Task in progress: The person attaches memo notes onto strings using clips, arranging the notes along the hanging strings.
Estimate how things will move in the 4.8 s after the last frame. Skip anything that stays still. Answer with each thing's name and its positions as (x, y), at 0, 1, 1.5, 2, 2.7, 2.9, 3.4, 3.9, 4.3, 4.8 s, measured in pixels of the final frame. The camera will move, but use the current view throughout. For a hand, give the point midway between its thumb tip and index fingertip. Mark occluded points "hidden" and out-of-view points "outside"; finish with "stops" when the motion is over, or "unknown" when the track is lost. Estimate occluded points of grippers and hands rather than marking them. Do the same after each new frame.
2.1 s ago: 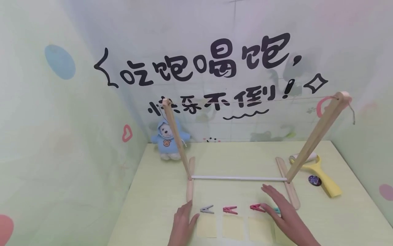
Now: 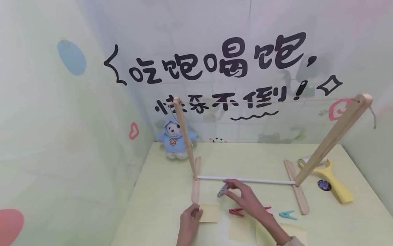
gray clothespin: (223, 191) (226, 99) (220, 94) (215, 98) (208, 102) stops
yellow memo note: (209, 213) (214, 121) (214, 115) (212, 113) (210, 116) (210, 116) (212, 116) (211, 116) (211, 112) (211, 112)
left hand: (204, 210) (204, 118) (204, 112) (202, 110) (201, 112) (202, 112) (205, 115) (208, 121) (215, 156) (231, 219)
right hand: (225, 188) (231, 97) (223, 92) (216, 94) (209, 100) (209, 101) (245, 124) (275, 187) (287, 198) (274, 206)

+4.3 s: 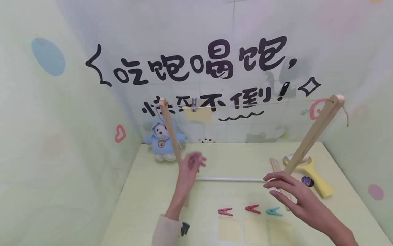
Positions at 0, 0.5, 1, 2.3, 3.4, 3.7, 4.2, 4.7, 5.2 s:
red clothespin: (225, 212) (225, 212) (225, 212) (229, 205) (239, 171) (240, 135) (238, 98) (233, 99) (228, 102)
yellow memo note: (229, 229) (229, 229) (229, 229) (226, 222) (230, 187) (232, 151) (229, 120) stops
left hand: (203, 157) (220, 219) (222, 224) (218, 222) (222, 188) (223, 153) (220, 121) (219, 117) (218, 116)
right hand: (272, 195) (260, 204) (236, 210) (235, 205) (243, 171) (245, 134) (243, 91) (236, 92) (231, 97)

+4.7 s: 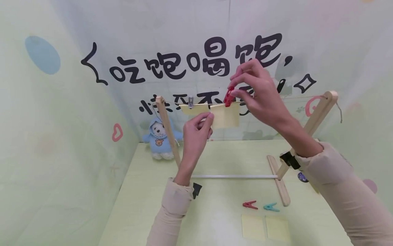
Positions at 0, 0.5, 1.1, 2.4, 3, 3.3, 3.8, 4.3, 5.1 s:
red clothespin: (229, 96) (224, 100) (222, 104) stops
yellow memo note: (253, 227) (253, 227) (253, 227) (253, 227) (253, 227) (253, 227) (253, 223) (251, 218) (246, 186)
left hand: (216, 115) (215, 113) (213, 117) (226, 163) (247, 219) (247, 222) (246, 223) (243, 219) (238, 188)
right hand: (232, 89) (227, 94) (236, 95) (288, 191) (275, 200) (261, 204) (257, 206) (259, 203) unknown

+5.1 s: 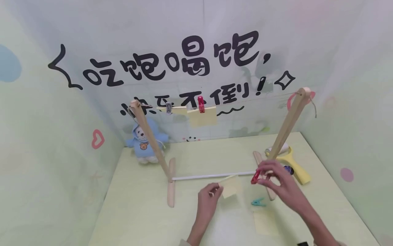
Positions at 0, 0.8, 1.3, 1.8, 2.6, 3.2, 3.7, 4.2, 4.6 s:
red clothespin: hidden (249, 103) (239, 96) (237, 98) (234, 103) stops
yellow memo note: (230, 187) (234, 125) (234, 118) (233, 117) (233, 118) (235, 116) (235, 111) stops
left hand: (224, 188) (225, 126) (225, 119) (225, 116) (225, 118) (226, 122) (228, 128) (247, 187) (260, 217)

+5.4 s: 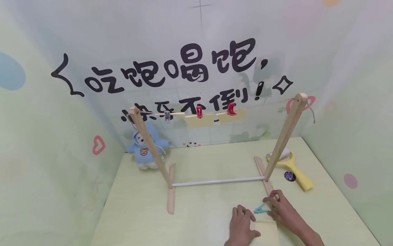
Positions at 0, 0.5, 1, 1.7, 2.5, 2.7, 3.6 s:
turquoise clothespin: (260, 209) (261, 209) (268, 202) (284, 160) (276, 96) (275, 96) (272, 99)
yellow memo note: (266, 233) (265, 231) (261, 220) (261, 171) (266, 119) (267, 118) (268, 116)
left hand: (261, 230) (259, 231) (254, 221) (252, 171) (256, 119) (258, 119) (259, 116)
right hand: (267, 209) (267, 210) (274, 200) (291, 157) (284, 89) (282, 91) (277, 96)

